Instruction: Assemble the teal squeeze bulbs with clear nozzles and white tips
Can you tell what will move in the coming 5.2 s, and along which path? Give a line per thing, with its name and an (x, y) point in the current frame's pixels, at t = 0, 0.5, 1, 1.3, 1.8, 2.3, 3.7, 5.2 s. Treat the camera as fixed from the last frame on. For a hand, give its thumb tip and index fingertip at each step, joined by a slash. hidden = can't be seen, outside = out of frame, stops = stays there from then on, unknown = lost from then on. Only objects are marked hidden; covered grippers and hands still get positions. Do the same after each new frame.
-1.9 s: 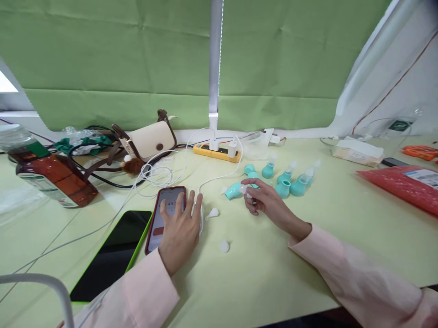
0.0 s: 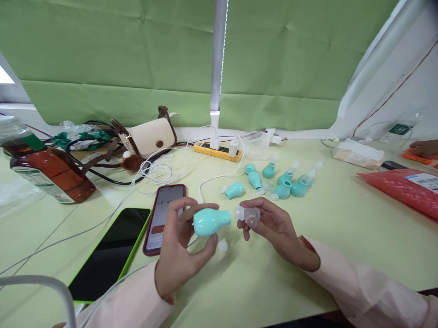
teal squeeze bulb: (210, 221) (210, 231) (213, 238) (211, 241) (212, 254) (206, 236) (205, 237) (214, 251)
clear plastic nozzle: (249, 215) (241, 233) (241, 239) (243, 242) (241, 247) (237, 236) (234, 242) (239, 251)
white cone tip: (223, 246) (223, 246) hidden hidden hidden hidden (246, 243) (255, 248)
left hand: (217, 234)/(202, 209) (227, 239)/(224, 224) (232, 252)/(228, 230) (232, 254)/(227, 234) (233, 262)/(236, 240) (229, 243)/(221, 227) (229, 251)/(224, 233) (233, 258)/(236, 243)
right hand: (249, 219)/(243, 208) (243, 242)/(245, 232) (244, 247)/(246, 243) (241, 257)/(248, 245) (239, 253)/(242, 252) (242, 243)/(232, 219) (249, 253)/(257, 257) (260, 249)/(251, 237)

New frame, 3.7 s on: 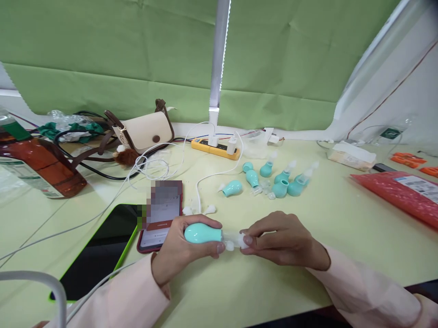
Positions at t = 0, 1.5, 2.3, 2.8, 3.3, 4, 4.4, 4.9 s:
teal squeeze bulb: (202, 234) (211, 249) (315, 183) (315, 191) stops
clear plastic nozzle: (231, 240) (237, 249) (327, 174) (327, 182) stops
clear plastic nozzle: (257, 190) (257, 190) (257, 190) (257, 190) (258, 191) (221, 236) (212, 242) (226, 268)
white cone tip: (244, 241) (254, 246) (334, 169) (336, 175) (332, 178) stops
left hand: (226, 249)/(221, 230) (231, 257)/(233, 241) (225, 243)/(231, 244) (224, 243)/(229, 246) (225, 253)/(232, 255) (229, 239)/(227, 223) (222, 242)/(228, 237) (234, 272)/(234, 266)
right hand: (247, 251)/(254, 255) (258, 247)/(250, 235) (331, 166)/(337, 174) (329, 164)/(337, 173) (260, 192)/(253, 188) (225, 248)/(219, 235) (258, 185)/(250, 186) (217, 223)/(209, 208)

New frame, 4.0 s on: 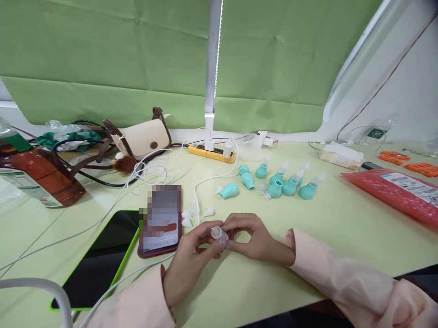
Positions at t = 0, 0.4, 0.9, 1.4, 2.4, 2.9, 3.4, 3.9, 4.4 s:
clear plastic nozzle: (219, 235) (211, 241) (225, 266) (221, 266) (208, 238) (210, 233) (214, 239) stops
left hand: (227, 239)/(225, 224) (221, 243)/(227, 238) (233, 272)/(233, 266) (230, 272)/(241, 256) (217, 240)/(214, 236) (219, 237)/(210, 210) (222, 246)/(215, 212) (220, 247)/(213, 212) (220, 250)/(211, 214)
right hand: (223, 249)/(218, 236) (254, 187)/(246, 188) (216, 225)/(207, 211) (209, 219)/(204, 215) (225, 234)/(223, 228) (227, 239)/(222, 236) (228, 244)/(220, 242) (225, 244)/(216, 238) (225, 251)/(213, 235)

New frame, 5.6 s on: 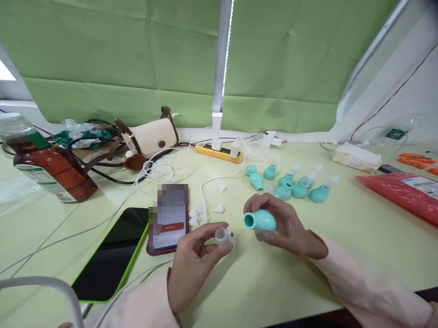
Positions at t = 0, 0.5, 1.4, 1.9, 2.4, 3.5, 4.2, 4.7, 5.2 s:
teal squeeze bulb: (261, 221) (254, 247) (254, 246) (254, 246) (218, 247) (211, 260) (213, 261) (250, 189) (248, 189)
clear plastic nozzle: (223, 237) (224, 237) (229, 242) (231, 245) (213, 224) (228, 245) (233, 251) (253, 182) (252, 180)
white cone tip: (219, 210) (219, 210) (219, 210) (219, 210) (219, 208) (236, 231) (244, 246) (255, 177) (254, 174)
left hand: (232, 244)/(227, 229) (231, 242)/(224, 229) (242, 255)/(231, 241) (237, 253)/(235, 242) (221, 224)/(221, 224) (235, 250)/(238, 260) (240, 261)/(241, 257) (206, 220)/(211, 218) (209, 220)/(216, 214)
right hand: (257, 230)/(254, 213) (248, 255)/(244, 236) (243, 259)/(242, 239) (243, 255)/(238, 241) (223, 212)/(219, 200) (238, 236)/(229, 230) (245, 260)/(234, 238) (261, 170)/(256, 171) (277, 165)/(281, 151)

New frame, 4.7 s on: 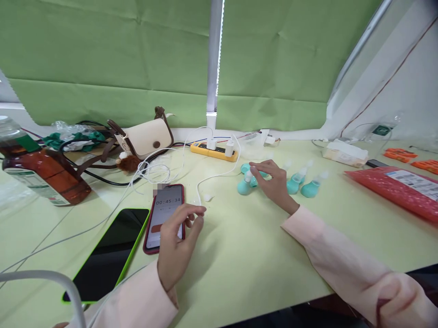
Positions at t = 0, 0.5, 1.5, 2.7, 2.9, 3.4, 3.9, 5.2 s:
clear plastic nozzle: (268, 193) (268, 193) (266, 212) (220, 254) (217, 243) (216, 243) (221, 235) (213, 232)
left hand: (201, 218)/(206, 215) (204, 218)/(211, 212) (233, 260)/(238, 241) (241, 263)/(238, 244) (237, 253)/(230, 229) (235, 252)/(223, 232) (227, 237)/(227, 220) (219, 225)/(227, 220)
right hand: (254, 168)/(249, 169) (269, 163)/(272, 149) (272, 216)/(258, 211) (207, 217)/(205, 216) (208, 216)/(209, 219) (225, 246)/(218, 244) (231, 229)/(219, 225) (234, 246)/(217, 240)

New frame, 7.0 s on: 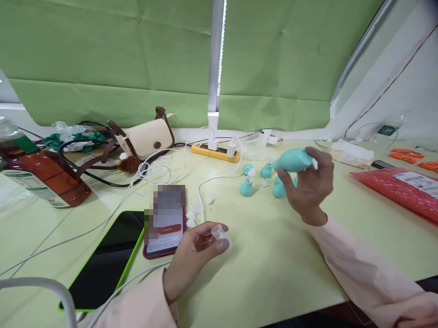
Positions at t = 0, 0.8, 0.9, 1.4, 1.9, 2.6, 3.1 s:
teal squeeze bulb: (293, 161) (247, 224) (247, 226) (245, 236) (246, 250) (242, 258) (243, 249)
clear plastic nozzle: (219, 235) (219, 232) (219, 232) (220, 242) (219, 257) (223, 266) (215, 247)
left hand: (230, 240)/(227, 230) (222, 233)/(225, 227) (222, 233)/(225, 225) (230, 246)/(219, 246) (233, 259)/(211, 266) (229, 262)/(212, 274) (225, 240)/(207, 263)
right hand: (278, 174)/(304, 151) (249, 242)/(249, 217) (249, 246)/(249, 219) (244, 249)/(243, 228) (250, 266)/(249, 242) (235, 242)/(243, 260) (238, 262)/(231, 243)

